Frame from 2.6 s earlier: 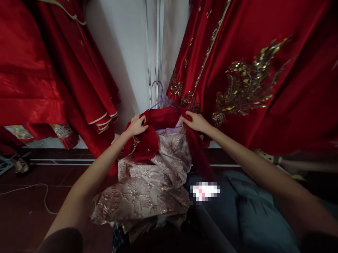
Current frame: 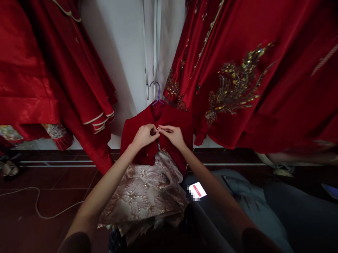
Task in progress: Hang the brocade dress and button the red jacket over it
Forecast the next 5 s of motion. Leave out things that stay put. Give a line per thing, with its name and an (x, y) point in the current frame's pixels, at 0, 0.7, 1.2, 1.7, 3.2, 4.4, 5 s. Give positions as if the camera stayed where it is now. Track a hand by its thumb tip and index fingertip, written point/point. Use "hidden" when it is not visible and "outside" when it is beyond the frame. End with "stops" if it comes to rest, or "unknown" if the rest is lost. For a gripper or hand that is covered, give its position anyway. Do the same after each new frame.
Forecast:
left hand: (158, 134)/(156, 134) (157, 133)/(157, 134) (157, 134)/(161, 134) (165, 145)/(167, 139) (142, 142)/(142, 138) (150, 159)/(150, 161) (150, 161)/(150, 157)
right hand: (160, 131)/(159, 127) (160, 132)/(158, 126) (166, 145)/(166, 129) (167, 139)/(168, 136) (146, 139)/(144, 137) (159, 154)/(162, 152) (158, 152)/(158, 152)

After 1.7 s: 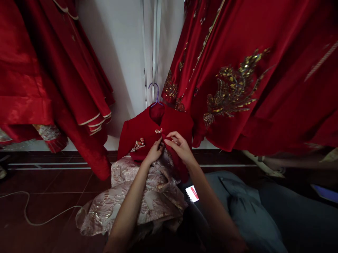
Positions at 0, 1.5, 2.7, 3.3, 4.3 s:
left hand: (163, 147)/(165, 141) (140, 143)/(140, 140) (147, 161)/(148, 164) (148, 163)/(148, 159) (147, 158)/(147, 156)
right hand: (166, 142)/(167, 138) (144, 140)/(142, 139) (157, 156)/(161, 154) (156, 154)/(156, 154) (150, 158)/(149, 155)

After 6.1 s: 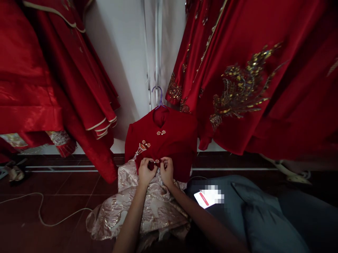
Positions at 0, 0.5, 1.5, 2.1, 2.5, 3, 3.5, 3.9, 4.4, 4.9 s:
red jacket with flower buttons: (161, 141) (161, 141) (161, 141) (161, 141) (162, 140) (162, 140) (162, 140) (162, 141) (163, 141) (163, 134)
left hand: (154, 166)/(154, 162) (155, 164)/(155, 162) (156, 165)/(155, 163) (149, 145)/(149, 144) (153, 140)/(157, 142) (146, 145)/(150, 144) (150, 139)/(155, 139) (164, 136)/(164, 133) (165, 134)/(165, 134) (142, 130)/(143, 119)
right hand: (163, 164)/(162, 160) (161, 161)/(158, 159) (160, 162)/(158, 159) (166, 164)/(163, 163) (166, 164)/(163, 163) (165, 163)/(162, 162) (164, 163)/(162, 162) (164, 163)/(162, 162) (165, 160)/(164, 159) (160, 123)/(173, 122)

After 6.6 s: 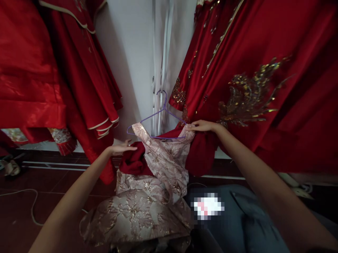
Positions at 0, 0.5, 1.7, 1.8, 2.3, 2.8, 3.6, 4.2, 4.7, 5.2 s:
left hand: (137, 148)/(138, 145) (144, 125)/(144, 127) (164, 150)/(164, 148) (164, 151)/(164, 149) (164, 151)/(165, 149) (166, 152)/(166, 149) (169, 153)/(169, 152) (137, 135)/(136, 137) (134, 135)/(135, 136) (141, 127)/(142, 127)

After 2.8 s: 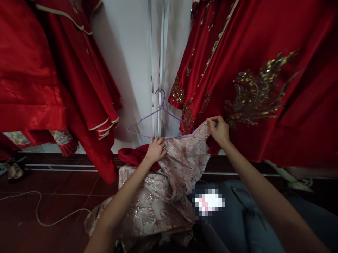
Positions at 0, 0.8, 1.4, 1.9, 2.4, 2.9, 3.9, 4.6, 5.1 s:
red jacket with flower buttons: (134, 156) (134, 156) (134, 156) (134, 156) (134, 156) (135, 160) (136, 156) (144, 145) (144, 143)
pale pink brocade dress: (160, 190) (160, 190) (160, 191) (160, 190) (159, 189) (158, 190) (159, 190) (158, 191) (159, 181)
left hand: (166, 150)/(166, 147) (169, 151)/(169, 150) (137, 134)/(136, 137) (134, 135)/(135, 136) (141, 126)/(142, 126) (132, 154)/(130, 155) (138, 144)/(134, 146) (155, 115)/(150, 122) (150, 120)/(148, 122)
right hand: (208, 120)/(208, 120) (198, 118)/(198, 118) (193, 115)/(193, 116) (194, 115)/(194, 115) (193, 117)/(193, 118) (192, 117)/(192, 119) (191, 118)/(192, 120) (188, 124)/(192, 126) (175, 137)/(178, 136)

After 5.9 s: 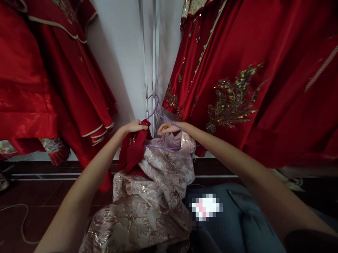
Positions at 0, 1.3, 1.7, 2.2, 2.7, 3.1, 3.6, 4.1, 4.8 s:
red jacket with flower buttons: (133, 149) (143, 137) (146, 136) (154, 132) (155, 134) (159, 133) (157, 132) (159, 136) (156, 142)
left hand: (145, 130)/(140, 132) (146, 126)/(139, 130) (145, 127)/(140, 131) (147, 128)/(144, 132) (148, 130)/(145, 130) (151, 130)/(147, 130) (135, 137)/(131, 133) (148, 146)/(147, 145) (150, 151)/(149, 147)
right hand: (159, 136)/(159, 135) (166, 129)/(166, 126) (177, 121)/(177, 120) (192, 124)/(192, 121) (163, 139)/(164, 134) (170, 138)/(170, 134) (183, 143)/(184, 139) (175, 144)/(177, 142) (156, 145)/(160, 140)

